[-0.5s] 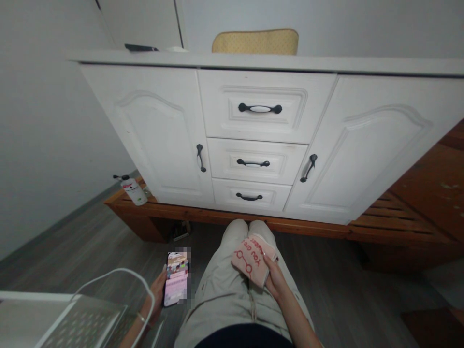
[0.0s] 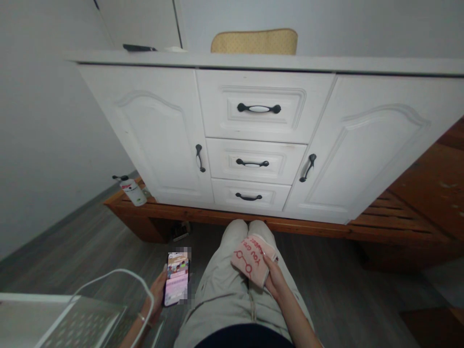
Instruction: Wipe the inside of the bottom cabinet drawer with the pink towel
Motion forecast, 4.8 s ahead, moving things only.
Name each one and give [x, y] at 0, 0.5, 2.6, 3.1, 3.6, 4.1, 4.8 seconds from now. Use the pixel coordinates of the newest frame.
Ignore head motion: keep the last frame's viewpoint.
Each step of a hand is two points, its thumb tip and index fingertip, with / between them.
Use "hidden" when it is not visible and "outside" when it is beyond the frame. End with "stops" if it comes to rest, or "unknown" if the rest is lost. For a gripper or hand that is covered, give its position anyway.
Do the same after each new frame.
smartphone: [177, 278] [175, 278] [176, 276] [180, 275] [178, 276] [186, 266] [191, 271]
left hand: [171, 268]/[176, 266] [173, 269]/[175, 267] [175, 264]/[176, 265] [176, 265]/[179, 264] [175, 266]/[180, 261] [167, 264]/[183, 249] [184, 260]/[191, 251]

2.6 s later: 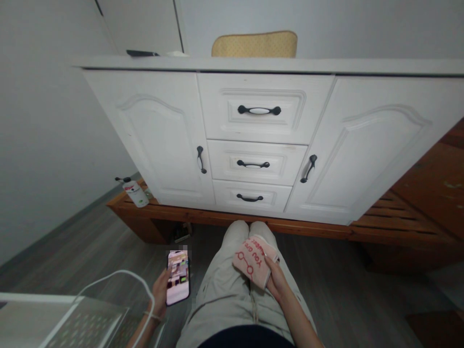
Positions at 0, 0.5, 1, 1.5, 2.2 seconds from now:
smartphone: [178, 277] [182, 276] [180, 277] [188, 267] [193, 272]
left hand: [177, 265]/[178, 266] [178, 266]/[181, 266] [177, 267]/[182, 262] [169, 264]/[185, 250] [186, 261]/[193, 252]

